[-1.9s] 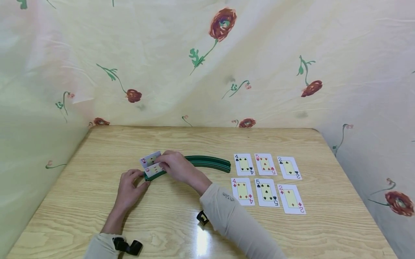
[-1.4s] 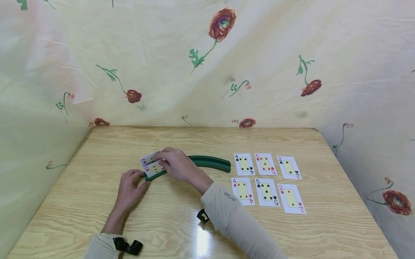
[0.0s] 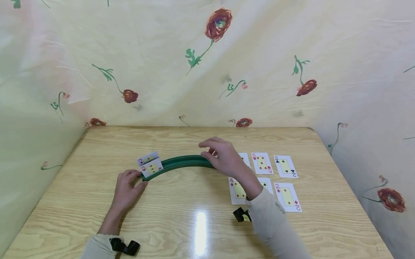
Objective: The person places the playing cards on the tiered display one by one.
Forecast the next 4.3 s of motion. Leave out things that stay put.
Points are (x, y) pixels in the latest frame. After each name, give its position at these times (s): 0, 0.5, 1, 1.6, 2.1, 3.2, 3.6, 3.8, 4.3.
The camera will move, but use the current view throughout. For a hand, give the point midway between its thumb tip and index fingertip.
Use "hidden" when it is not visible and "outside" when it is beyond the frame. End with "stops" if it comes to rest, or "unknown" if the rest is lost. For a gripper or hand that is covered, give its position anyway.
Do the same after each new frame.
right hand: (207, 151) (231, 148) (253, 146) (279, 148) (289, 154) (287, 169) stops

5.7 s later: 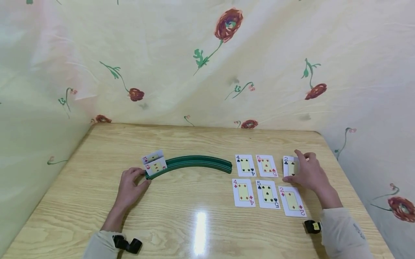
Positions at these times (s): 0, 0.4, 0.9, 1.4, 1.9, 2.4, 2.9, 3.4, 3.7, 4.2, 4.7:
two of spades card: (292, 167) (295, 167) (295, 166) (297, 165) (295, 161) (287, 155) (276, 152) (262, 148) (252, 146) (235, 144) (220, 144)
right hand: (296, 164) (298, 167) (302, 163) (310, 159) (308, 156) (300, 151) (288, 147) (272, 143) (263, 142) (244, 140) (229, 140)

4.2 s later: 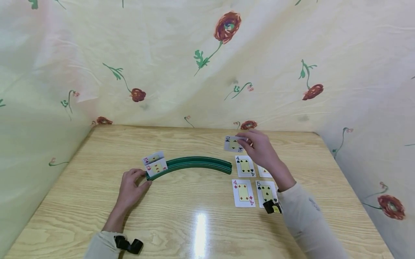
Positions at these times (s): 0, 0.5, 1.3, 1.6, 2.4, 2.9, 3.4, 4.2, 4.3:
two of spades card: (235, 144) (220, 144) (201, 144) (193, 147) (179, 151) stops
right hand: (244, 140) (228, 139) (208, 139) (199, 141) (185, 145) (184, 146) (192, 145) (245, 149) (251, 150)

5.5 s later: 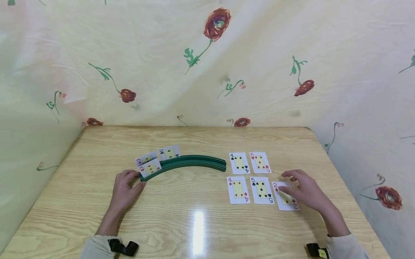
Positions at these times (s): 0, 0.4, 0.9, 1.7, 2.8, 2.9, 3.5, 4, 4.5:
two of diamonds card: (285, 196) (285, 196) (285, 196) (286, 194) (290, 190) (290, 189) (286, 181) (267, 168) (249, 159)
right hand: (286, 183) (286, 195) (286, 200) (289, 193) (298, 186) (300, 184) (300, 174) (280, 163) (263, 154)

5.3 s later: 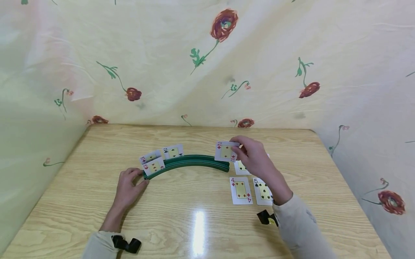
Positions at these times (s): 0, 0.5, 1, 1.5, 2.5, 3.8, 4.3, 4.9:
two of diamonds card: (226, 151) (207, 152) (193, 153) (183, 156) (177, 158) stops
right hand: (237, 146) (217, 146) (202, 148) (192, 150) (185, 154) (191, 151) (206, 147) (239, 141)

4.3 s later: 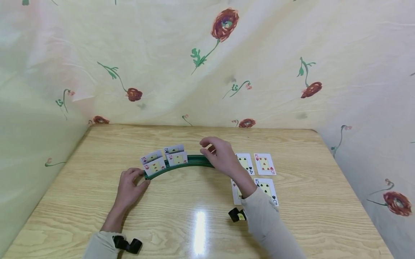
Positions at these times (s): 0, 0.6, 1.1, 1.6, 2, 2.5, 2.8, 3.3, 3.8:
right hand: (207, 148) (240, 142) (260, 144) (272, 151) (270, 161) (267, 166) stops

